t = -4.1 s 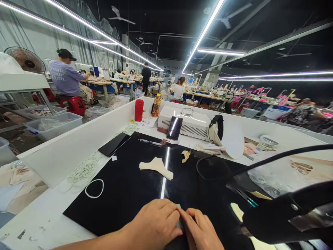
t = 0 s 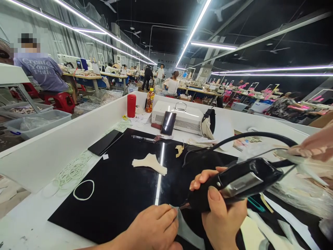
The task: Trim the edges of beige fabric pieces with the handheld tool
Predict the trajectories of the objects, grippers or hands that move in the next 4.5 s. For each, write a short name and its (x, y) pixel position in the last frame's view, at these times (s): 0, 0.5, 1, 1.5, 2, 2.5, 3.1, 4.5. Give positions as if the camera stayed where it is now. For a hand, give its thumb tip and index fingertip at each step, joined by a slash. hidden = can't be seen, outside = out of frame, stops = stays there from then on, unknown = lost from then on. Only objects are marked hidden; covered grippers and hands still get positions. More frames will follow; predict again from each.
black handheld cutting tool: (237, 183) (235, 182) (238, 182) (230, 183) (224, 179) (246, 185) (307, 232) (286, 229)
translucent grey fabric piece: (183, 225) (183, 225) (183, 225) (183, 225) (183, 225) (182, 224) (183, 229) (172, 216)
left hand: (182, 242)/(176, 223) (187, 246)/(176, 223) (185, 246)/(176, 222) (186, 249)/(176, 222) (186, 249)/(175, 222) (184, 246)/(178, 221) (180, 243)/(179, 226) (200, 244)/(197, 248)
right hand: (207, 182)/(217, 173) (209, 181)/(217, 171) (210, 179)/(221, 170) (205, 182)/(213, 171) (200, 177)/(210, 167) (216, 183)/(224, 173) (263, 221)/(268, 204) (245, 219)/(256, 208)

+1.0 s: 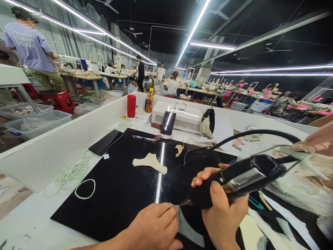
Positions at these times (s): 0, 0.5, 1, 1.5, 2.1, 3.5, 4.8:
black handheld cutting tool: (237, 180) (229, 180) (223, 177) (245, 182) (303, 227) (283, 225) (228, 199)
translucent grey fabric piece: (183, 223) (183, 223) (183, 223) (182, 222) (186, 229) (181, 220) (164, 227)
left hand: (185, 243)/(177, 220) (187, 246)/(176, 220) (186, 247)/(175, 220) (185, 243)/(179, 219) (181, 240)/(180, 224) (200, 241)/(197, 245) (149, 228)/(152, 223)
right hand: (210, 177)/(220, 169) (205, 179)/(212, 169) (200, 175)/(209, 165) (216, 181)/(224, 171) (261, 216)/(266, 200) (244, 215)/(255, 205) (192, 200)/(204, 187)

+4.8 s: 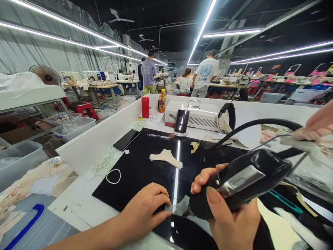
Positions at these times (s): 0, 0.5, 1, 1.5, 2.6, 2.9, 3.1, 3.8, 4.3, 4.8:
black handheld cutting tool: (241, 183) (218, 173) (214, 172) (215, 175) (245, 176) (245, 178) (243, 181) (228, 186) (239, 183) (249, 181)
translucent grey fabric piece: (181, 207) (181, 206) (181, 206) (181, 206) (181, 206) (181, 206) (181, 206) (181, 206) (170, 202) (171, 208)
left hand: (168, 214)/(171, 209) (168, 213)/(169, 208) (169, 212)/(171, 199) (158, 201)/(169, 195) (182, 223)/(194, 204) (180, 229)/(194, 203) (177, 233)/(196, 203) (176, 235)/(197, 204) (177, 209)/(176, 203) (172, 195)/(169, 195)
right hand: (205, 183)/(218, 173) (189, 175)/(200, 164) (187, 172)/(197, 164) (189, 177)/(198, 168) (212, 173)/(225, 166) (211, 174)/(222, 167) (211, 176)/(222, 168) (200, 185)/(208, 172) unknown

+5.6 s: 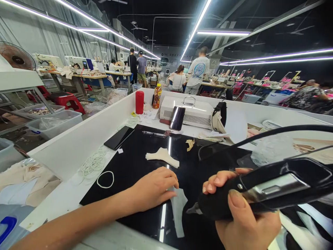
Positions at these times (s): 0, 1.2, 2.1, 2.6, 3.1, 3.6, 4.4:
black handheld cutting tool: (265, 190) (256, 187) (266, 215) (283, 210) (283, 203) (276, 206) (276, 211)
translucent grey fabric piece: (178, 205) (179, 210) (179, 213) (187, 204) (190, 212) stops
left hand: (175, 196)/(179, 192) (185, 243)/(191, 204) (187, 243)/(193, 204) (181, 209)/(187, 202) (185, 219)/(190, 217) (184, 220)/(192, 219) (190, 245)/(198, 223)
right hand: (227, 184)/(240, 175) (220, 179)/(232, 173) (234, 210)/(239, 190) (242, 197)/(257, 190) (242, 191)/(259, 183) (234, 196)/(245, 187) (235, 200)/(246, 190)

